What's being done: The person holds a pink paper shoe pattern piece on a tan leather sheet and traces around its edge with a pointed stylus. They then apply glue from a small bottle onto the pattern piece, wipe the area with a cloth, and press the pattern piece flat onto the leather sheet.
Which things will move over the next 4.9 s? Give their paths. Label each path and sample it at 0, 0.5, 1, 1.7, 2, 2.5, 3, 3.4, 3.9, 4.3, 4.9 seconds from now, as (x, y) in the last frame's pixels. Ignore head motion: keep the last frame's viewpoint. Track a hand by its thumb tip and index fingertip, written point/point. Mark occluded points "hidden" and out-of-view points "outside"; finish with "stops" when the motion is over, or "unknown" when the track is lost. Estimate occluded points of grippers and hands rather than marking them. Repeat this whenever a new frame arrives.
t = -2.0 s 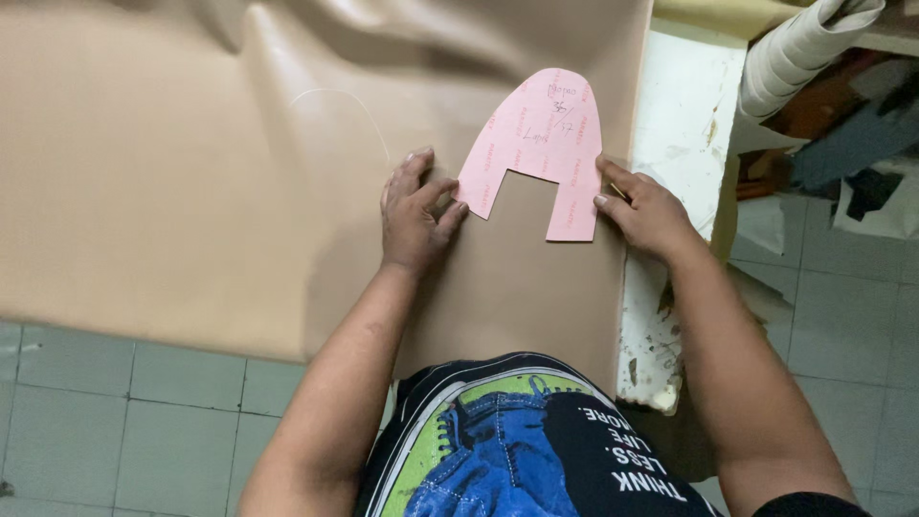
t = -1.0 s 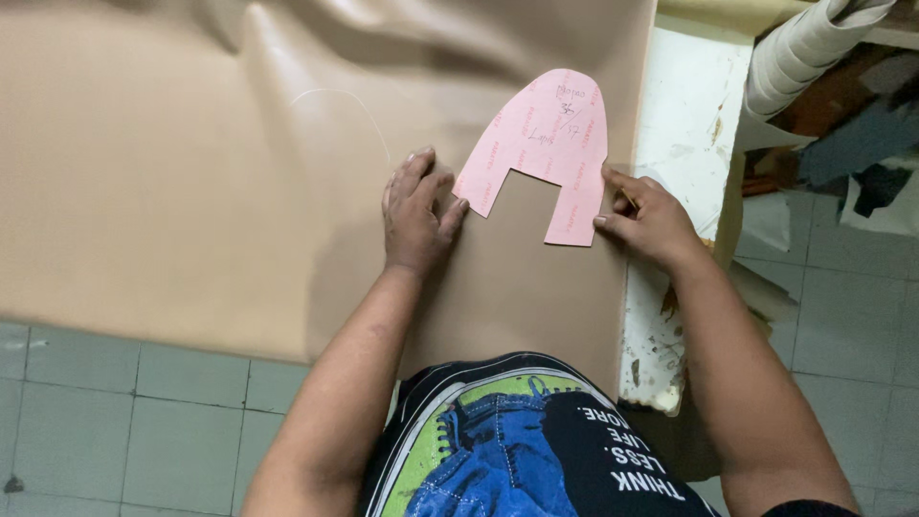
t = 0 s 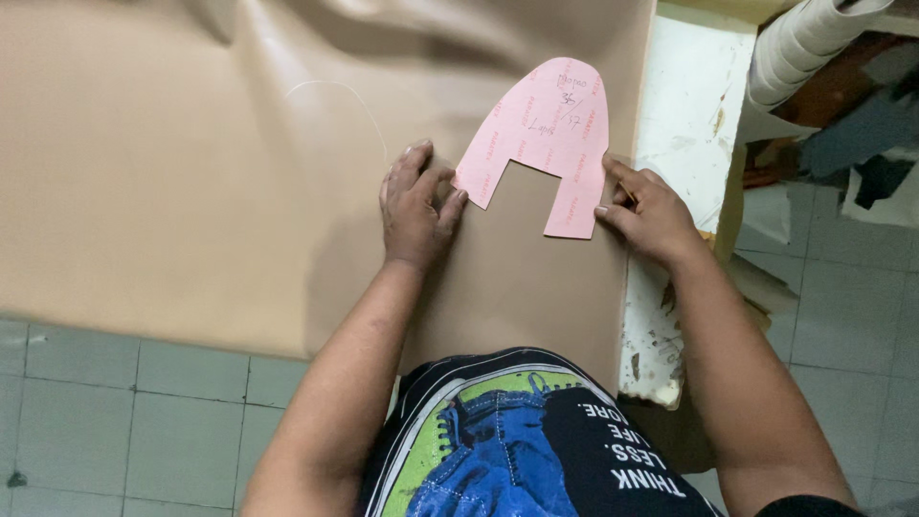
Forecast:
pink paper shoe pattern: (547, 132) (549, 131) (547, 132) (546, 132) (547, 133) (546, 133) (545, 133) (546, 134) (547, 136) (524, 150) (563, 137)
left hand: (462, 196)/(449, 178) (463, 196)/(451, 180) (462, 199)/(451, 186) (464, 201)/(451, 190) (465, 202)/(452, 191) (464, 202)/(451, 193) (464, 203)/(451, 191) (462, 201)/(454, 186) (558, 231)/(567, 179) (564, 232)/(567, 180) (574, 234)/(569, 186)
right hand: (599, 215)/(607, 161) (602, 215)/(609, 163) (604, 211)/(608, 160) (603, 210)/(607, 158) (606, 211)/(610, 159) (603, 211)/(606, 158) (604, 210)/(608, 159) (602, 211)/(608, 160) (602, 213)/(607, 163) (519, 103)/(515, 86) (452, 166)/(456, 163)

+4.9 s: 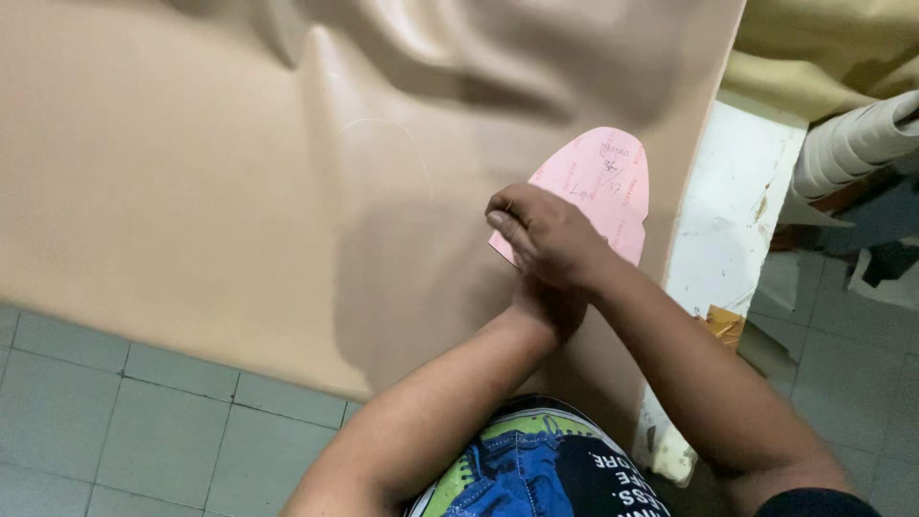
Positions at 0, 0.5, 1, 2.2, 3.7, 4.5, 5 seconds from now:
pink paper shoe pattern: (593, 190) (584, 192) (579, 183) (587, 167) (523, 275) (509, 272) (507, 271)
left hand: (596, 287)/(596, 240) (586, 296)/(585, 231) (436, 274)/(409, 236) (423, 281)/(394, 243) (467, 333)/(449, 283) (452, 324)/(437, 278) (452, 321)/(443, 281)
right hand: (494, 217)/(496, 213) (671, 230)/(665, 217) (673, 284)/(679, 272) (594, 227)/(657, 189) (607, 269)/(626, 246) (586, 279)/(600, 252) (581, 286)/(602, 260)

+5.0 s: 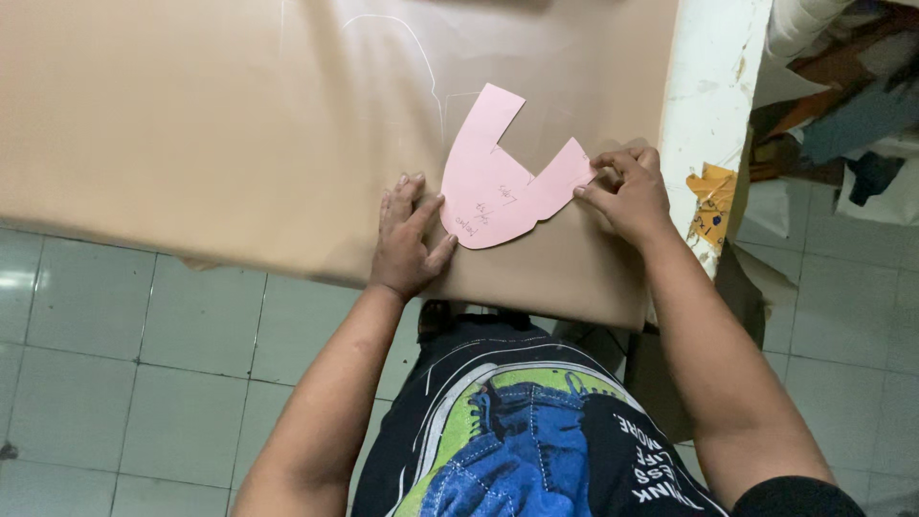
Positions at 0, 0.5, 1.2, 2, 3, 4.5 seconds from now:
right hand: (577, 192)/(595, 164) (584, 188)/(597, 163) (581, 188)/(598, 165) (599, 183)/(599, 163) (573, 203)/(600, 171) (574, 203)/(603, 171)

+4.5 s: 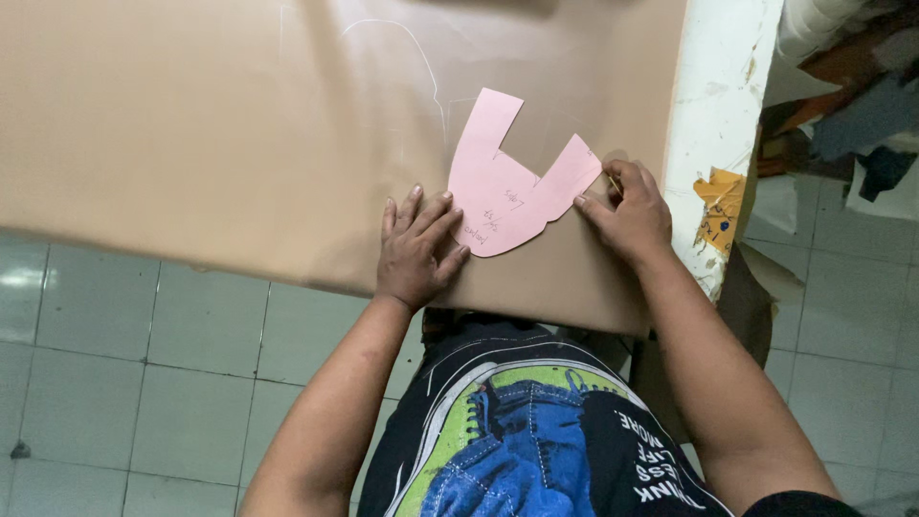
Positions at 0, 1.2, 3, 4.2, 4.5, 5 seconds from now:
pink paper shoe pattern: (507, 194) (453, 146) hidden hidden hidden hidden
thin pointed stylus: (613, 184) (551, 51) hidden hidden hidden hidden
left hand: (466, 250)/(457, 211) (472, 261)/(439, 216) (328, 395)/(320, 401) outside outside outside
right hand: (579, 203)/(607, 171) (525, 63)/(534, 60) unknown

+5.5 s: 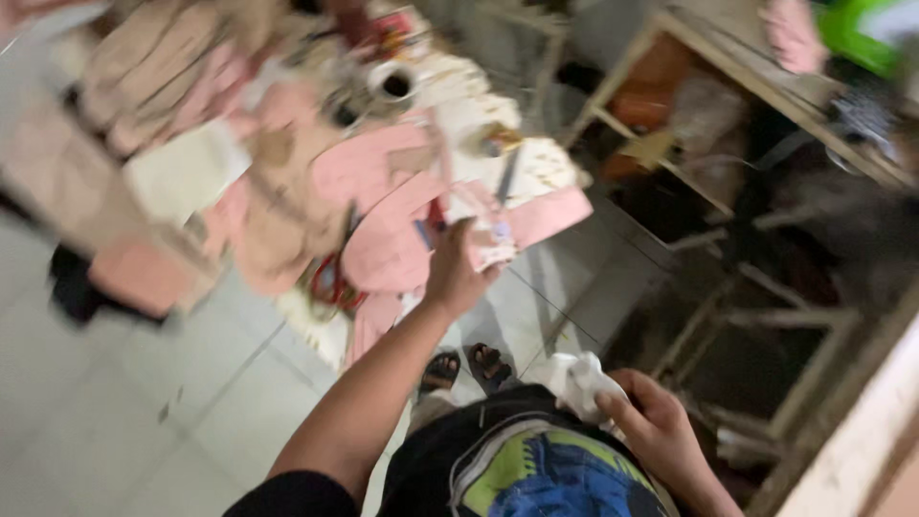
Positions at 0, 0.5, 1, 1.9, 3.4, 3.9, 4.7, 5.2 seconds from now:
white cloth: (580, 385) outside outside outside outside outside outside outside
small bottle with red label: (492, 234) (476, 215) outside outside outside outside outside outside
left hand: (495, 265)/(474, 222) (516, 233)/(510, 222) outside outside outside outside outside outside
right hand: (602, 400)/(602, 399) outside outside outside outside outside outside outside

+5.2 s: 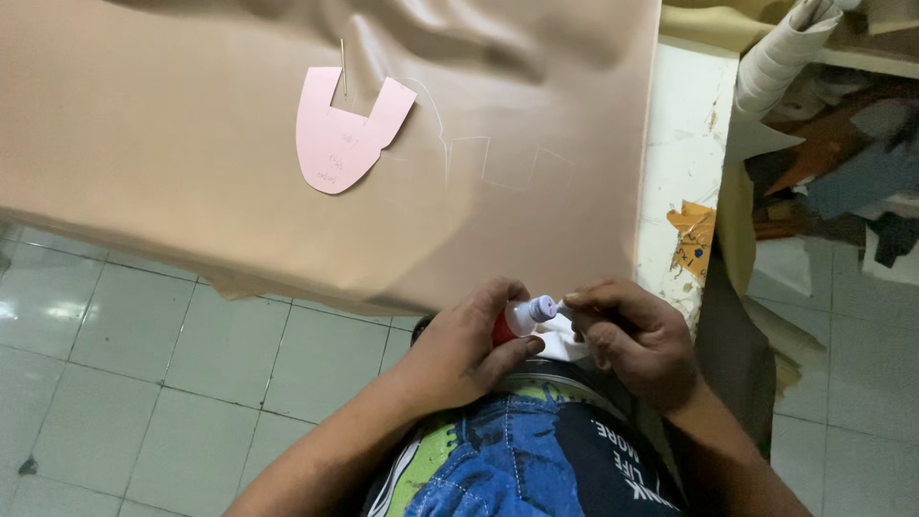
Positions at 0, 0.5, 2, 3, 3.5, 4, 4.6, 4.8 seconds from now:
white cloth: (560, 339) (531, 345) (542, 308) (620, 268) (619, 255) (611, 246) (634, 262) (614, 244)
small bottle with red label: (520, 319) (501, 308) (482, 260) (418, 295) (425, 295) stops
left hand: (532, 347)/(520, 298) (500, 331)/(497, 286) (478, 278)/(473, 240) (443, 297)/(419, 280) (450, 297)/(424, 281) (453, 298)/(428, 284) stops
right hand: (592, 321)/(579, 299) (558, 317)/(549, 299) (562, 256)/(552, 250) (567, 209)/(569, 203) (571, 174)/(576, 172) (554, 166)/(557, 164) (593, 183)/(596, 180) (563, 162)/(567, 160)

